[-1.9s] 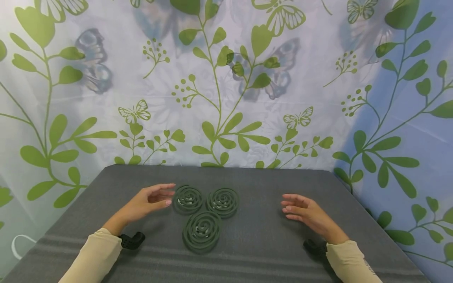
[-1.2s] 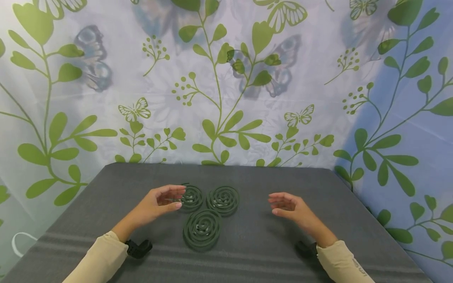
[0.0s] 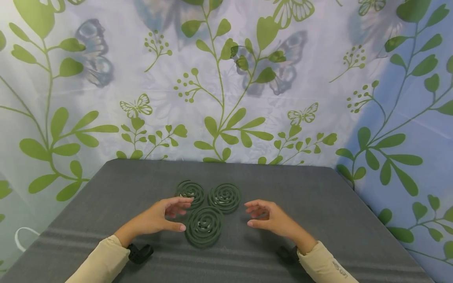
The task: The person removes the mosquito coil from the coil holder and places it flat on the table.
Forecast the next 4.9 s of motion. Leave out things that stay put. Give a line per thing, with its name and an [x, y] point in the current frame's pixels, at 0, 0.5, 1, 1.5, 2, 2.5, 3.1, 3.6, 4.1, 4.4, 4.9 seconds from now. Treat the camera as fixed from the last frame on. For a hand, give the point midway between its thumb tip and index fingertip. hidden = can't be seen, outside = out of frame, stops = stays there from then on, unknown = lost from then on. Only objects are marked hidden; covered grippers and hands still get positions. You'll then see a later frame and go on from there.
dark green spiral mosquito coil: [204, 224] [204, 224] [204, 224] [204, 224] [204, 224] [205, 223] [205, 221] [208, 215] [213, 213] [220, 211] [229, 206]
left hand: [192, 213] [189, 218] [191, 220] [192, 223] [193, 224] [193, 221] [193, 218] [195, 213] [202, 210] [208, 208] [218, 204]
right hand: [250, 215] [239, 218] [231, 219] [224, 221] [223, 222] [223, 222] [223, 221] [225, 216] [231, 211] [238, 209] [248, 206]

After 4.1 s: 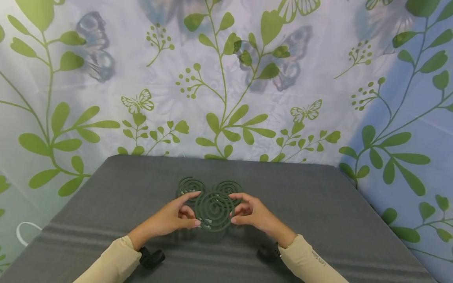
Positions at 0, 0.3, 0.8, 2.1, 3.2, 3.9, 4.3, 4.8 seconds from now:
dark green spiral mosquito coil: [214, 210] [221, 208] [231, 203] [259, 193] [267, 193] [267, 196] stops
left hand: [204, 207] [210, 205] [220, 202] [250, 193] [260, 195] [259, 196] [260, 198] [259, 202]
right hand: [233, 209] [240, 206] [249, 204] [277, 193] [285, 195] [285, 197] [286, 198] [286, 201]

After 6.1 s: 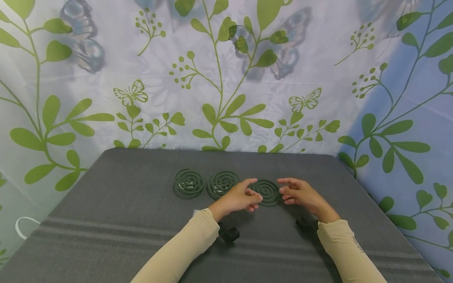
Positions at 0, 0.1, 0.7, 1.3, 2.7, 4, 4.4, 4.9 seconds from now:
dark green spiral mosquito coil: [224, 184] [224, 184] [224, 184] [224, 184] [224, 184] [224, 184] [224, 183] [224, 175]
left hand: [263, 189] [264, 189] [253, 178] [232, 173] [214, 174] [214, 183] [215, 181] [215, 172]
right hand: [282, 186] [282, 185] [276, 181] [264, 183] [243, 181] [241, 186] [241, 185] [242, 177]

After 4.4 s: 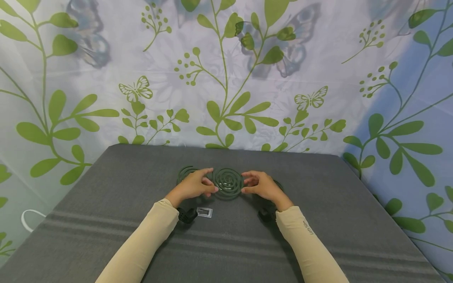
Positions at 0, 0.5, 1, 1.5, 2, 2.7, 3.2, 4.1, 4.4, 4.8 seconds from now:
dark green spiral mosquito coil: [228, 181] [228, 173] [231, 165] [240, 165] [247, 169] [258, 178] [265, 181] [282, 185] [287, 187] [293, 189]
left hand: [218, 179] [219, 170] [223, 163] [231, 163] [237, 169] [250, 177] [257, 180] [274, 183] [278, 184] [283, 186]
right hand: [245, 183] [246, 175] [250, 167] [260, 165] [265, 170] [275, 178] [282, 182] [299, 184] [303, 185] [308, 188]

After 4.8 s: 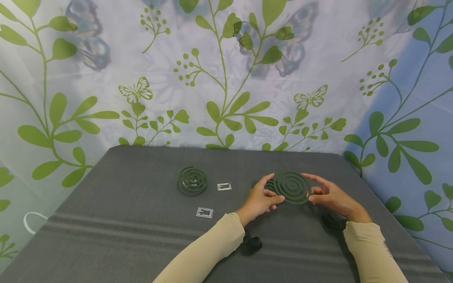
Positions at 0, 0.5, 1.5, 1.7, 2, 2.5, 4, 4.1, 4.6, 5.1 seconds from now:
dark green spiral mosquito coil: [293, 188] [298, 189] [304, 190] [305, 190] [304, 190] stops
left hand: [283, 185] [288, 188] [296, 192] [296, 193] [296, 194] [296, 195] [299, 188] [298, 185] [292, 178] [288, 174]
right hand: [309, 187] [313, 189] [323, 192] [324, 192] [323, 191] [323, 191] [321, 179] [320, 178] [315, 176] [311, 174]

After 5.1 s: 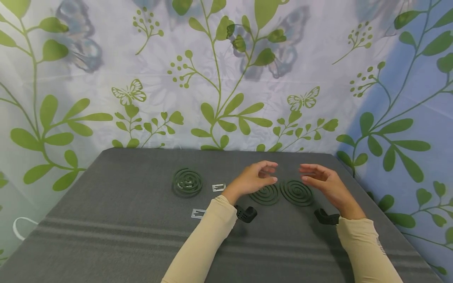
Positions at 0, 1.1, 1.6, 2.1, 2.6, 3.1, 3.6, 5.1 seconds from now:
left hand: [281, 173] [265, 179] [249, 183] [231, 181] [213, 174] [197, 166] [183, 165] [179, 179]
right hand: [304, 173] [282, 178] [270, 185] [256, 190] [245, 194] [231, 192] [220, 188] [207, 179]

